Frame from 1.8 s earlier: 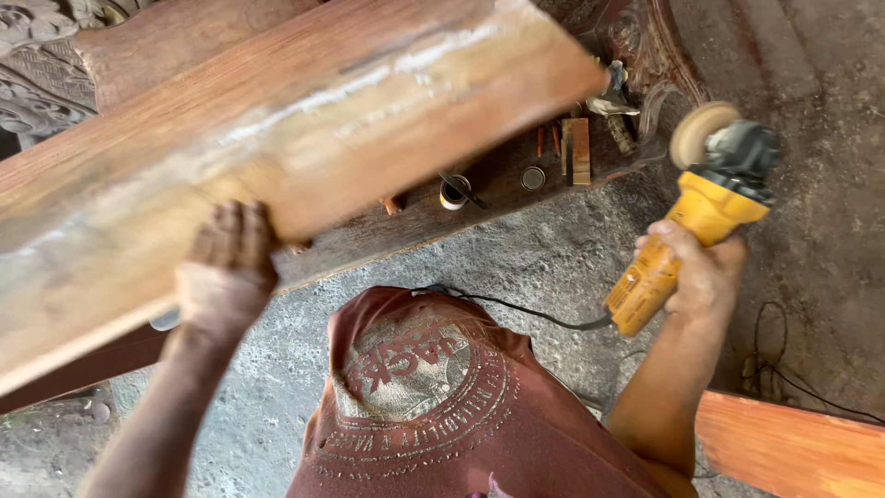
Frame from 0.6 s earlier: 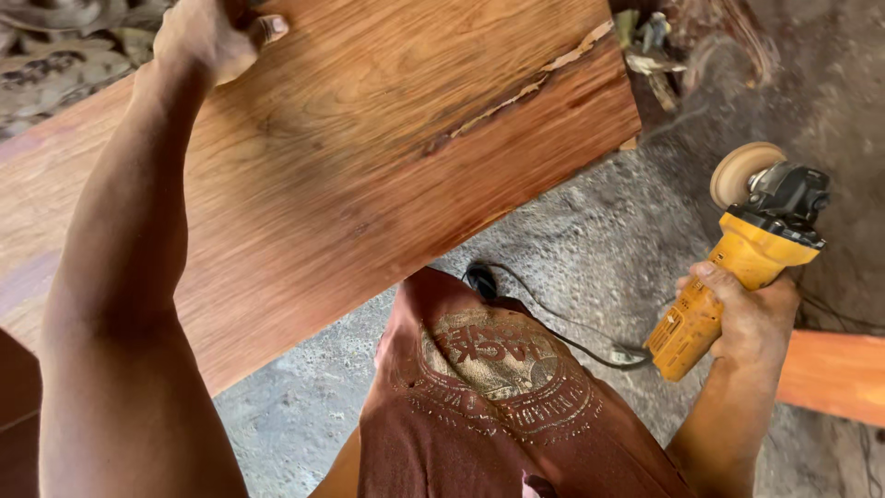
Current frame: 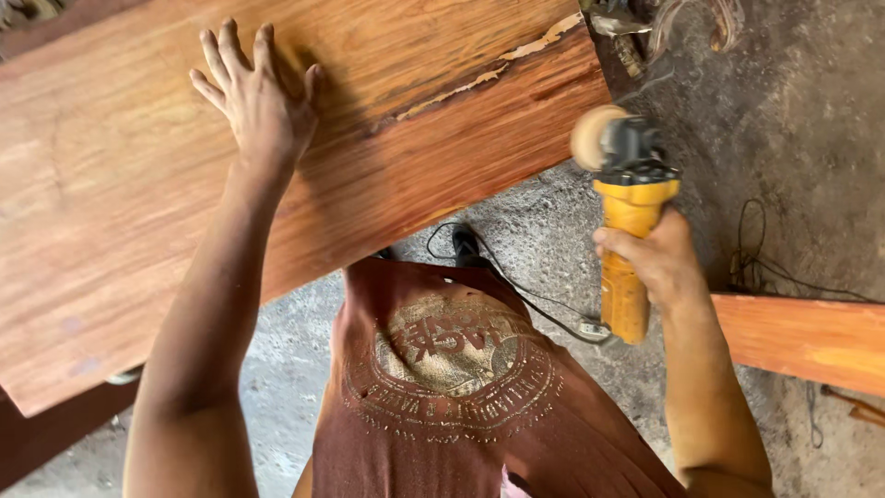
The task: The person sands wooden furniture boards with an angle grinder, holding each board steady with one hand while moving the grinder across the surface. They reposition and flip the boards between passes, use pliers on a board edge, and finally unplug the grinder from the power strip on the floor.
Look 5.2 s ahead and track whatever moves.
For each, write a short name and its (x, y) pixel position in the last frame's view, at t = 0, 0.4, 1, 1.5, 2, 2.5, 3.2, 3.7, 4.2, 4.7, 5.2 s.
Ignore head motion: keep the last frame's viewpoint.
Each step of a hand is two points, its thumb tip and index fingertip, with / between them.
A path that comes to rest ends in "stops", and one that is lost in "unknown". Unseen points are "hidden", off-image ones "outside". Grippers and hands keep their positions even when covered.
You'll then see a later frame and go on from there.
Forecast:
wide reddish wooden board with a filled crack: (277, 166) (287, 133) stops
yellow angle grinder: (631, 221) (567, 179) (620, 155) (650, 155) (681, 126) (628, 86) (610, 86) (437, 178) (463, 161) (397, 215) (413, 212)
left hand: (315, 71)/(260, 27) (321, 68)/(254, 33) (315, 69)/(246, 38) (322, 71)/(254, 38) (317, 73)/(252, 35) (323, 73)/(262, 38) (320, 59)/(269, 39) (236, 46)/(250, 34) (232, 71)/(205, 48) (158, 310)/(110, 308) (166, 329)/(125, 327)
right hand: (596, 235)/(608, 208) (550, 206)/(553, 167) (598, 178)/(602, 150) (623, 173)/(623, 151) (647, 142)/(649, 121) (600, 107)/(599, 85) (584, 104)/(584, 80) (422, 208)/(418, 167) (439, 180)/(440, 153) (377, 249)/(373, 204) (395, 240)/(387, 207)

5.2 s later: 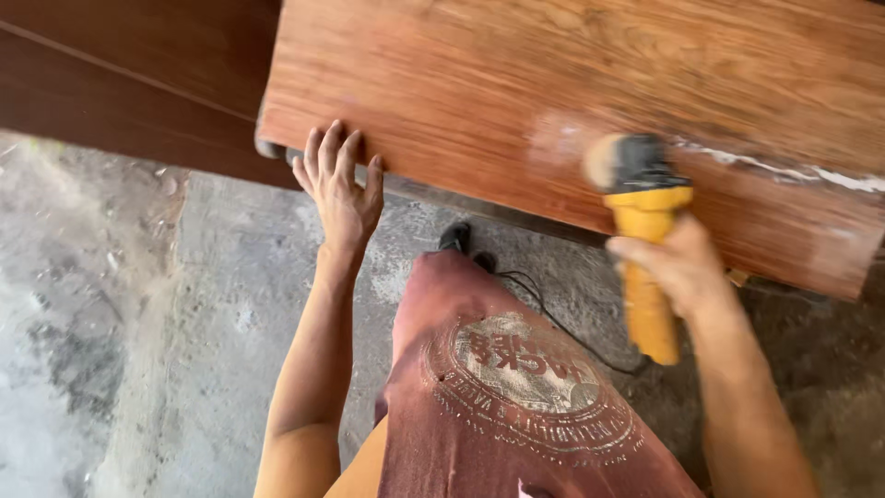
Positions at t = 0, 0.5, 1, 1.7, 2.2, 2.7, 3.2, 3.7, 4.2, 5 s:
yellow angle grinder: (646, 239) (551, 215) (417, 178) (418, 199) (429, 228) (429, 167) outside outside outside (333, 26)
left hand: (376, 159)/(354, 133) (261, 115)/(292, 122) (244, 118)/(315, 135) (228, 116)/(315, 137) (215, 114)/(311, 137) (260, 107)/(308, 141) (323, 98)/(310, 120) (321, 101)/(309, 122) (325, 99)/(319, 116) (328, 100)/(318, 119)
right hand: (613, 246)/(621, 218) (520, 229)/(537, 198) (385, 193)/(407, 155) (382, 211)/(411, 179) (394, 245)/(423, 207) (396, 183)/(418, 146) outside outside outside (302, 40)/(322, 17)

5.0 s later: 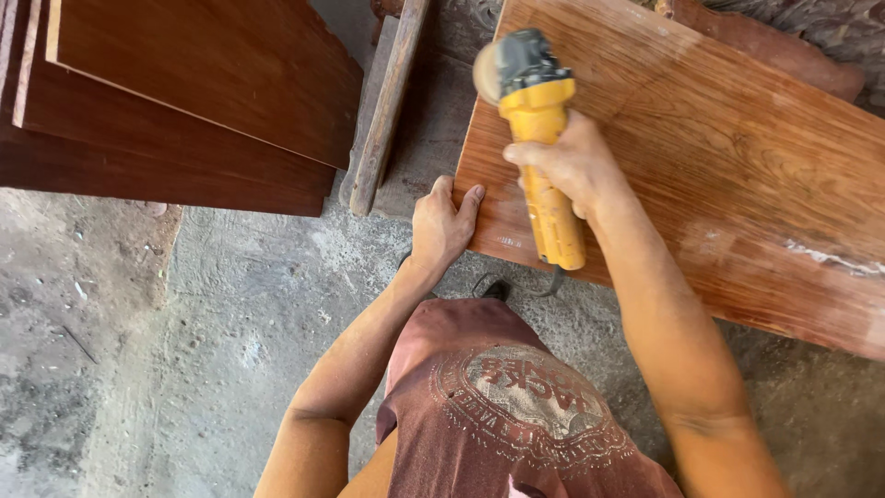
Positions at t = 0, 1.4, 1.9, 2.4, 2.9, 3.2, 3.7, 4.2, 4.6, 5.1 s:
wide reddish wooden board with a filled crack: (719, 180) (705, 201) (855, 350) (855, 350) hidden hidden hidden hidden hidden hidden
yellow angle grinder: (539, 142) (681, 325) outside outside outside outside outside outside outside outside
left hand: (480, 187)/(458, 200) (498, 194)/(472, 152) (706, 419)/(708, 412) (746, 459)/(752, 451) outside outside outside outside outside outside
right hand: (509, 153)/(518, 128) (660, 332)/(684, 313) outside outside outside outside outside outside outside outside

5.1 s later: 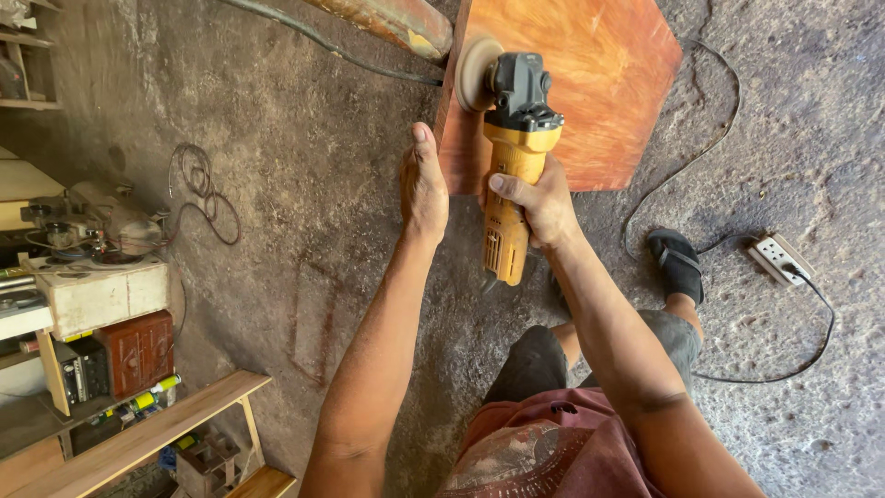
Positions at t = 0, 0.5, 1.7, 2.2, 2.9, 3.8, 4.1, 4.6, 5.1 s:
yellow angle grinder: (516, 163) (528, 155) (817, 375) (733, 266) (728, 232) (735, 222) stops
left hand: (418, 129)/(446, 138) (420, 127)/(434, 118) (777, 412)/(797, 387) (741, 283)/(705, 261) (733, 250)/(703, 222) outside outside unknown
right hand: (491, 179)/(494, 156) (506, 168)/(512, 147) (770, 370)/(787, 335) (741, 400)/(762, 387) (750, 397)/(782, 379) outside unknown

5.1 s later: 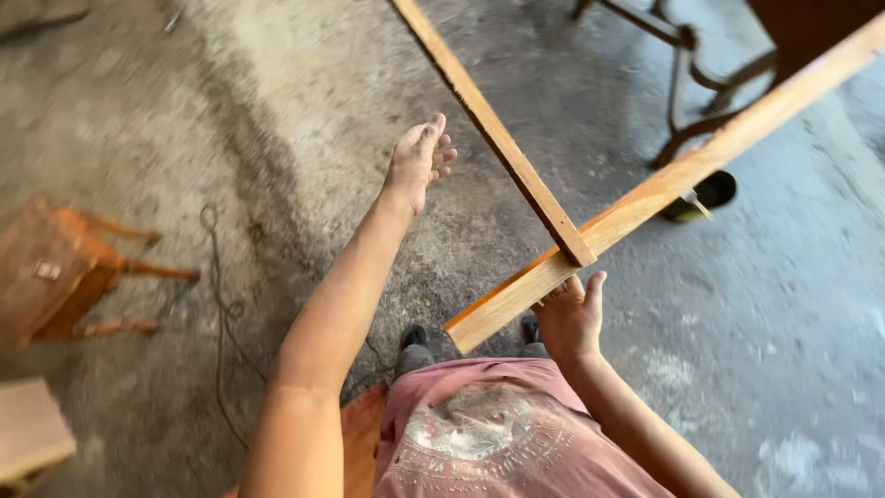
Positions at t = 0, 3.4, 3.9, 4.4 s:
pale wooden frame with a thin crossbar: (588, 242) hidden (665, 187) (673, 171)

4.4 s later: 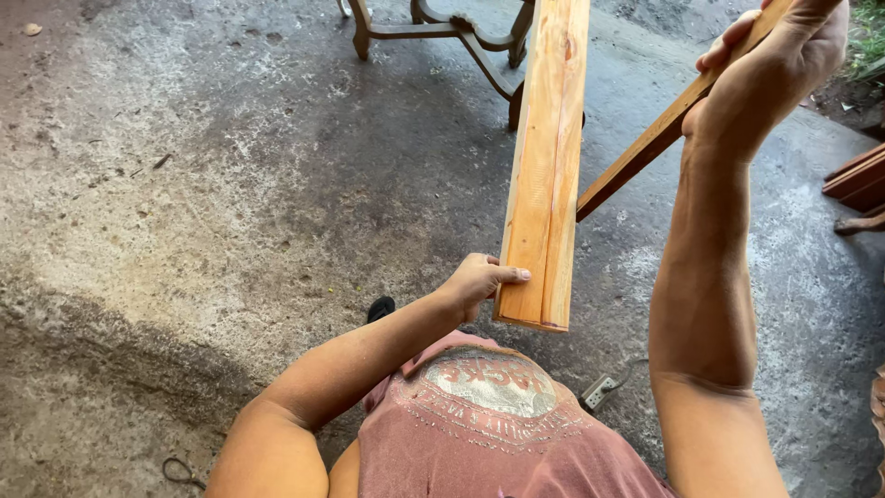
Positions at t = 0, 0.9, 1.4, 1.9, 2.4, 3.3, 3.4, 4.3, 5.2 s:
pale wooden frame with a thin crossbar: (602, 173) (659, 68) (506, 79) (363, 137) (355, 164) (342, 159) (343, 165) (320, 183) (354, 214)
left hand: (525, 274)/(516, 272) (585, 172)/(552, 194) (205, 144)/(162, 144) (62, 149)/(37, 140) (77, 163)/(49, 158) (162, 112)/(100, 51) (215, 134)/(173, 75) (341, 194)/(334, 170) (433, 257)/(432, 252)
right hand: (826, 13)/(770, 6) outside (620, 87)/(556, 69) (363, 135)/(328, 123) (331, 159)/(300, 140) (424, 295)/(426, 288) (434, 295)/(445, 288) (511, 330)/(573, 331) (392, 474)/(388, 494)

